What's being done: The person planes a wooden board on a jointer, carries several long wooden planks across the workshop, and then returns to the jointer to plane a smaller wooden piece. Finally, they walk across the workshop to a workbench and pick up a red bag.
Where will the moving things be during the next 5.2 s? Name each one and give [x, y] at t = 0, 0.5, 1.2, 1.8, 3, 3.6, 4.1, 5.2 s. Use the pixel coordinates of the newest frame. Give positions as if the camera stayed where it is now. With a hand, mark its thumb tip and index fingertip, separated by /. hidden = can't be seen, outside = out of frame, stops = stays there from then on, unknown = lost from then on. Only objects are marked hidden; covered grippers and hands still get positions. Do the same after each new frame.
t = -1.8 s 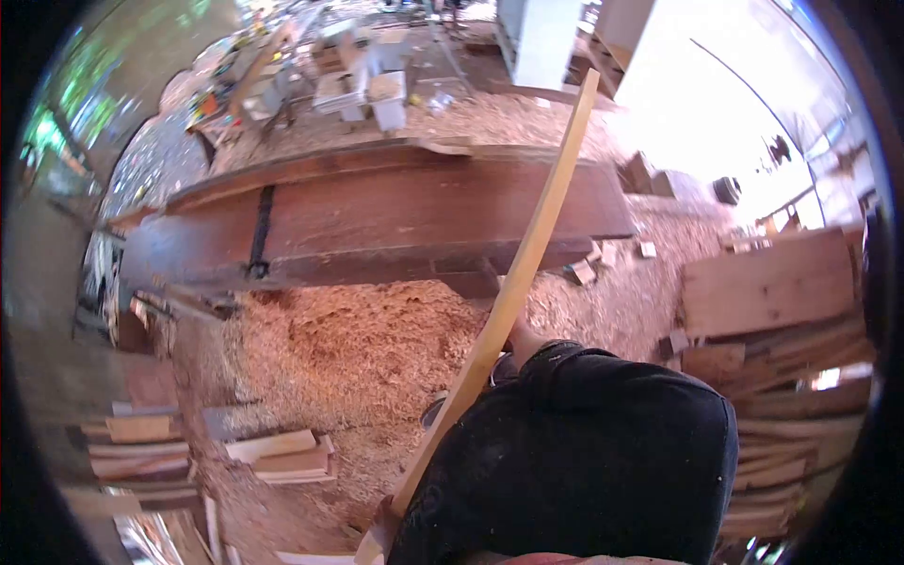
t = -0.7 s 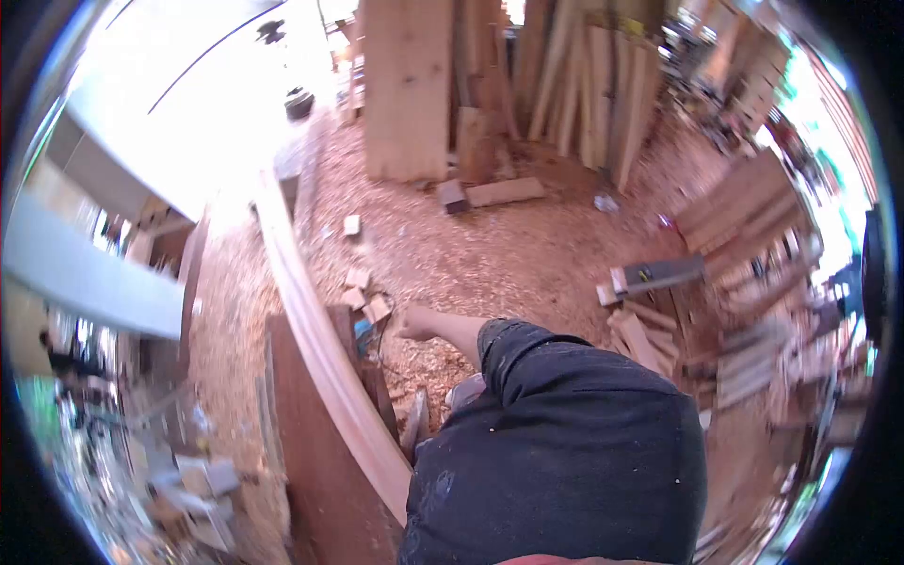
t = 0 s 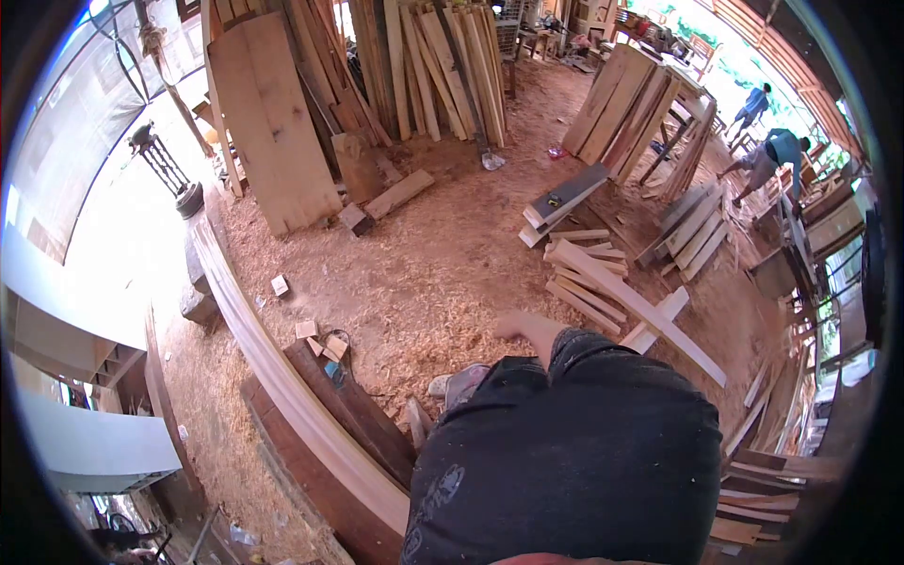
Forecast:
long pale wooden board: [294, 403] [287, 393] [275, 371] [315, 425] [287, 409] [301, 445] [297, 463] [307, 499]
left hand: [397, 473]/[370, 474] [394, 474]/[358, 476] [382, 472]/[336, 469] [415, 498]/[375, 506] [402, 508]/[366, 515] [383, 540]/[384, 561] [362, 559]/[390, 557] outside
right hand: [494, 337]/[503, 338] [488, 322]/[499, 322] [542, 339]/[543, 341] [452, 332]/[459, 328] [262, 345]/[244, 373] [253, 337]/[252, 365] [249, 362]/[248, 380] [247, 381]/[248, 399]

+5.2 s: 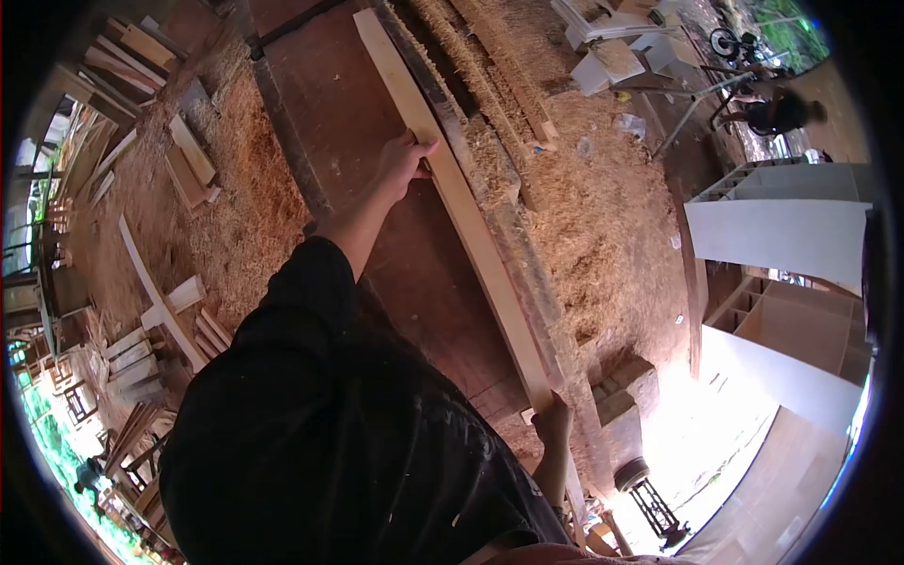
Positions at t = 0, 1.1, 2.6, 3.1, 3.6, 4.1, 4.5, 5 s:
long pale wooden board: [492, 275] [462, 189] [410, 93] [390, 64] [378, 46] [376, 43] [366, 27] [355, 12]
left hand: [435, 139]/[435, 134] [406, 77]/[408, 84] [367, 14]/[369, 22] outside/[356, 7] outside/[352, 5] outside outside unknown
right hand: [537, 415]/[545, 390] [526, 364]/[542, 337] [491, 271]/[505, 251] [465, 222]/[482, 199] [418, 148]/[431, 108] [412, 123]/[417, 89] [400, 103]/[404, 70] unknown

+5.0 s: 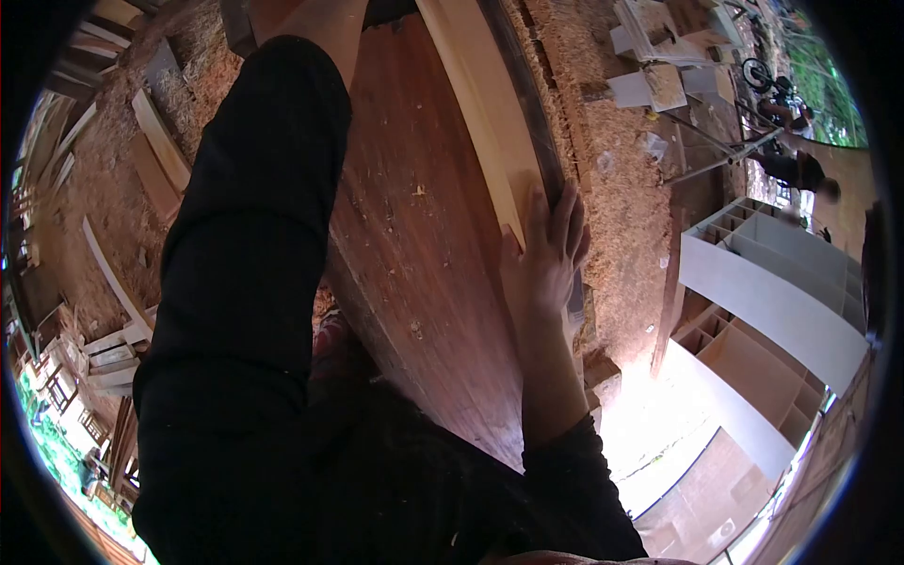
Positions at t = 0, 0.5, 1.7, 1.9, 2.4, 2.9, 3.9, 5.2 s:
long pale wooden board: [479, 80] [456, 31] [439, 33] outside outside [467, 50] [480, 49] outside

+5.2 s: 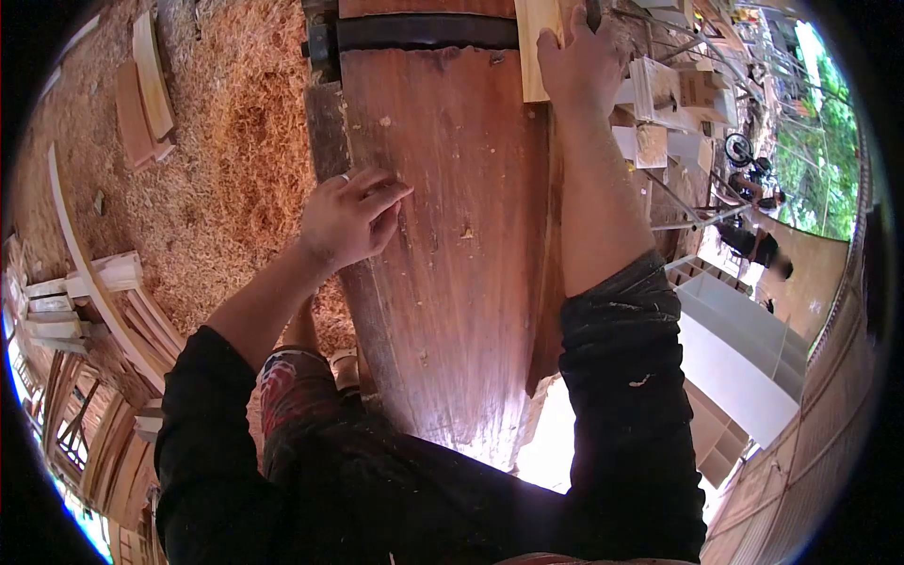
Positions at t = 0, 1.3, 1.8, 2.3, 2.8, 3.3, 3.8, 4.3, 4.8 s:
long pale wooden board: [540, 14] [526, 5] outside outside outside outside hidden outside [180, 547]
left hand: [390, 206]/[405, 192] [392, 206]/[405, 191] [391, 216]/[406, 192] [389, 211]/[396, 188] [387, 211]/[392, 190] [387, 209]/[391, 188] [381, 212]/[382, 194] [232, 301]/[273, 296] [221, 522]/[265, 535]
right hand: [555, 37]/[587, 14] outside outside outside outside outside outside [228, 366]/[263, 333] [294, 552]/[296, 523]

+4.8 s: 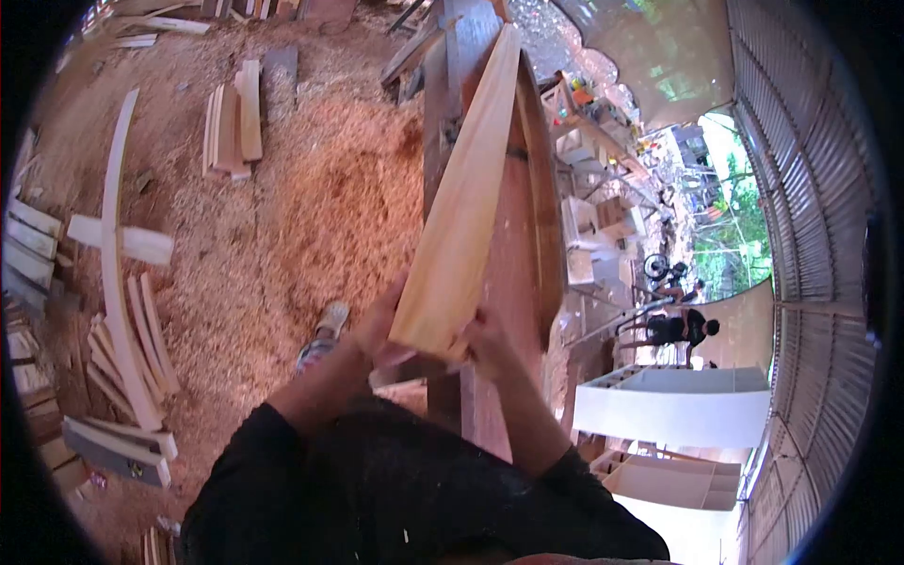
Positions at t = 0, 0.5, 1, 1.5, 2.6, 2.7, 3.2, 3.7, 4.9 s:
long pale wooden board: [476, 162] [530, 453] [525, 461] [468, 428] [266, 243] [265, 265] [284, 243] [375, 256] [433, 473]
left hand: [399, 270]/[448, 280] [499, 486]/[521, 433] [477, 490]/[515, 443] [466, 516]/[470, 444] [139, 463]/[127, 434] [139, 482]/[126, 452] [158, 503]/[147, 480] [161, 423]/[147, 395] [287, 385]/[316, 339]
right hand: [460, 319]/[452, 310] [598, 481]/[550, 470] [603, 481]/[552, 460] [575, 460]/[519, 432] [335, 298]/[333, 300] [340, 245]/[330, 257] [347, 172]/[319, 179] [404, 252]/[367, 242] [467, 500]/[448, 483]

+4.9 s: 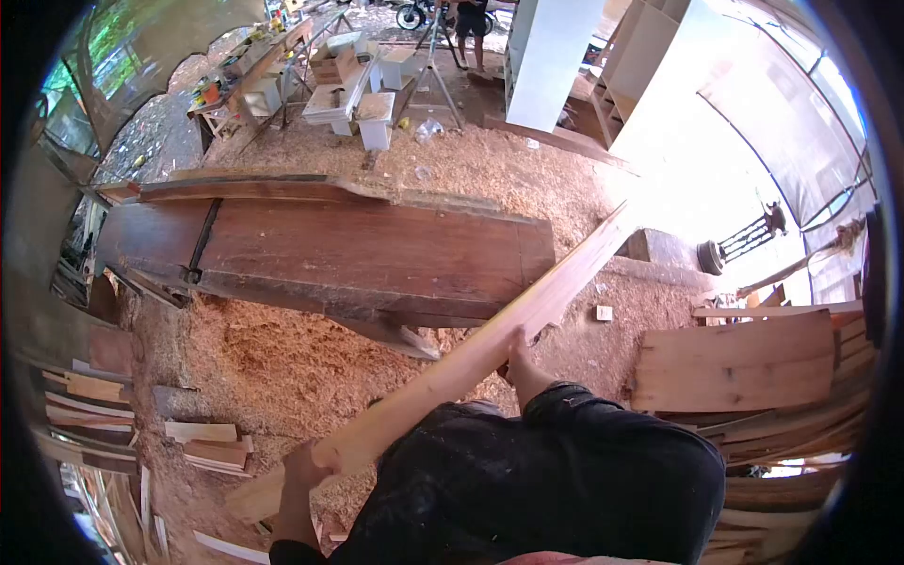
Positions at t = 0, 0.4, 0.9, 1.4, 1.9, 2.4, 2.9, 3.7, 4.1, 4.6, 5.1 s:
long pale wooden board: [469, 362] [434, 329] [404, 262] [397, 239] [429, 228] [410, 203] [379, 196] [345, 194] [317, 192] [284, 190] [265, 191]
left hand: [340, 475]/[313, 440] [313, 400]/[306, 359] [274, 285]/[303, 260] [309, 240]/[285, 234] [326, 208]/[310, 221] [342, 185]/[328, 193] [308, 182]/[301, 185] [281, 183]/[280, 186] [260, 186]/[259, 188] [233, 185]/[233, 187] [222, 188]/[223, 196]
right hand: [523, 325]/[505, 334] [507, 297]/[514, 309] [514, 277]/[510, 249] [511, 247]/[502, 234] [532, 243]/[516, 231] [534, 227]/[522, 215] [494, 216]/[489, 205] [457, 216]/[455, 199] [421, 209]/[407, 185] [376, 203]/[362, 184] [350, 203]/[336, 181]

